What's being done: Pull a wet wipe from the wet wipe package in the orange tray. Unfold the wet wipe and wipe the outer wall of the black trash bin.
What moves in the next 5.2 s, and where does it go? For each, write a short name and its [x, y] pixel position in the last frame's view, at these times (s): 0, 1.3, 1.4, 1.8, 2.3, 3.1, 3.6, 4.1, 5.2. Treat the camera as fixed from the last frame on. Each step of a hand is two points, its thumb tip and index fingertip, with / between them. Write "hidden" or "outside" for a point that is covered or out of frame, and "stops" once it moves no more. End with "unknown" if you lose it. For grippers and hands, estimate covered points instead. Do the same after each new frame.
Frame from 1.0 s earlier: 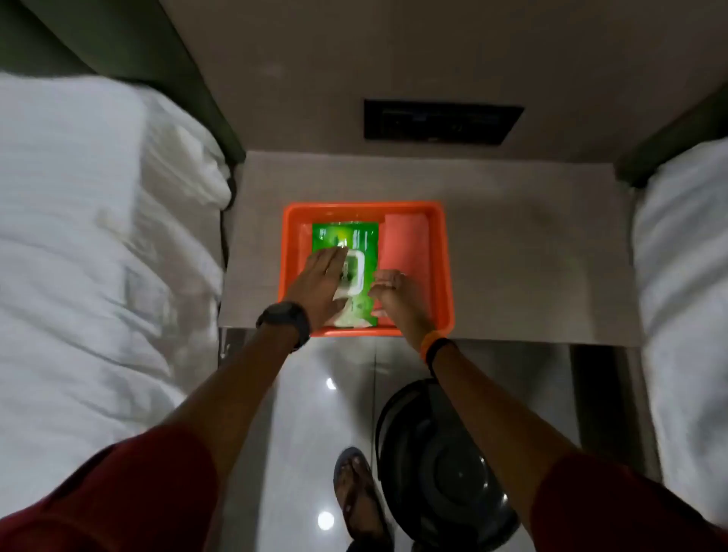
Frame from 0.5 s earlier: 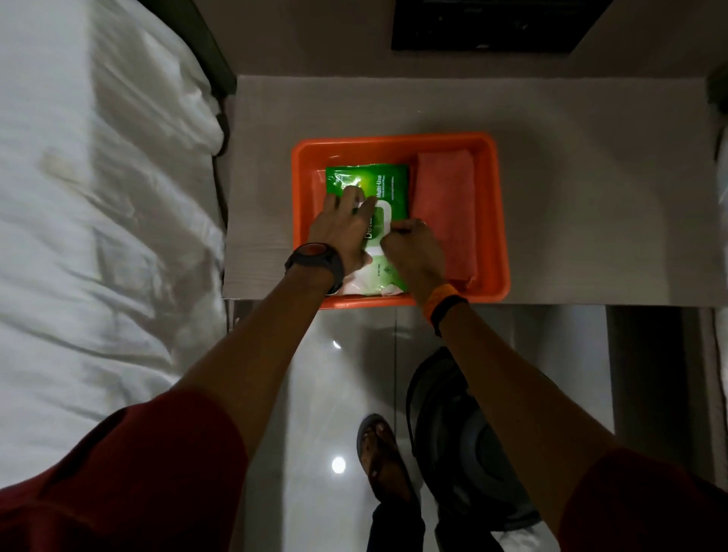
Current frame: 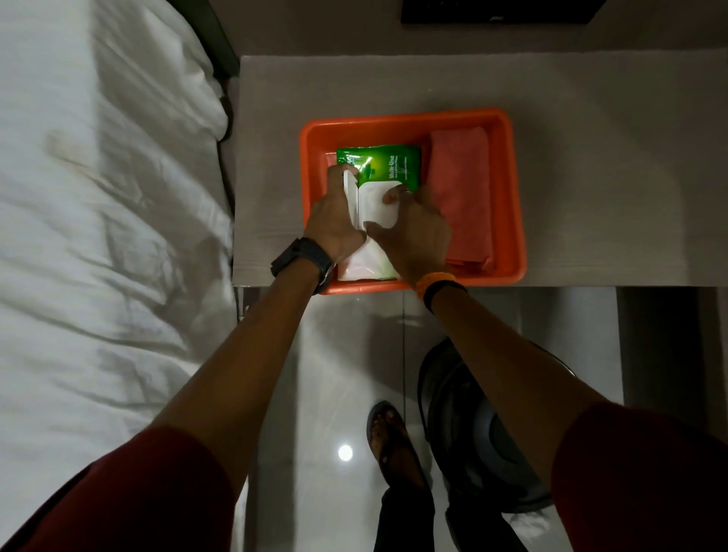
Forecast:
green wet wipe package: [377, 212] [351, 200] [351, 200] [351, 200] [351, 200] [351, 200] [351, 200] [351, 200] hidden
white wet wipe: [380, 205] [620, 347] [643, 363] [649, 398] [648, 415] [520, 411] [530, 364] [548, 377] [547, 421]
black pedal trash bin: [495, 430] [495, 430] [495, 430] [495, 430] [493, 412] [480, 396] [465, 400] [474, 404] [467, 427]
left hand: [366, 232]/[351, 170] [614, 346]/[609, 342] [633, 365]/[629, 360] [622, 385]/[633, 385] [606, 443]/[610, 402] [483, 455]/[497, 451] [483, 469]/[496, 470] [485, 473]/[503, 479] [514, 412]/[513, 404]
right hand: [370, 221]/[389, 201] [631, 385]/[627, 368] [642, 394]/[638, 377] [673, 411]/[672, 409] [651, 419]/[654, 417] [521, 434]/[525, 396] [543, 371]/[532, 353] [550, 390]/[539, 365] [547, 443]/[543, 411]

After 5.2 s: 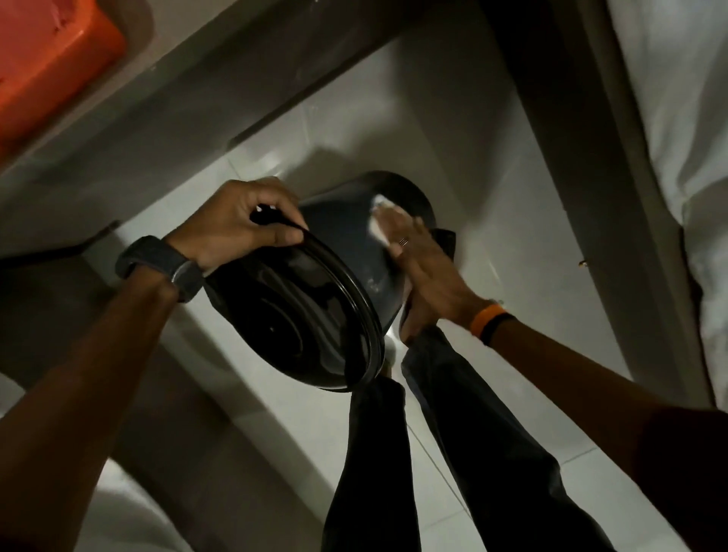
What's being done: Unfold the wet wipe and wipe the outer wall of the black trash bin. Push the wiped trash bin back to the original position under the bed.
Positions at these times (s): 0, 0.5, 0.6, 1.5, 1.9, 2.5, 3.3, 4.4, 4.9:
white wet wipe: [383, 220] [362, 234] [400, 233] [420, 181] [382, 230] [384, 209] [397, 199] [452, 282] [458, 301]
black pedal trash bin: [326, 277] [336, 282] [325, 274] [330, 262] [324, 266] [332, 281] [329, 276] [348, 215] [339, 225]
left hand: [305, 236]/[305, 226] [328, 212]/[313, 232] [291, 198]/[272, 238] [335, 191]/[331, 204] [307, 184]/[278, 229] [311, 220]/[310, 247] [306, 168]/[285, 222] [410, 289]/[409, 220] [378, 314]/[383, 252]
right hand: [391, 246]/[378, 210] [386, 241]/[360, 213] [406, 239]/[398, 206] [411, 197]/[411, 177] [402, 252]/[389, 228] [375, 236]/[360, 207] [397, 222]/[386, 191] [458, 278]/[458, 261] [433, 265]/[436, 263]

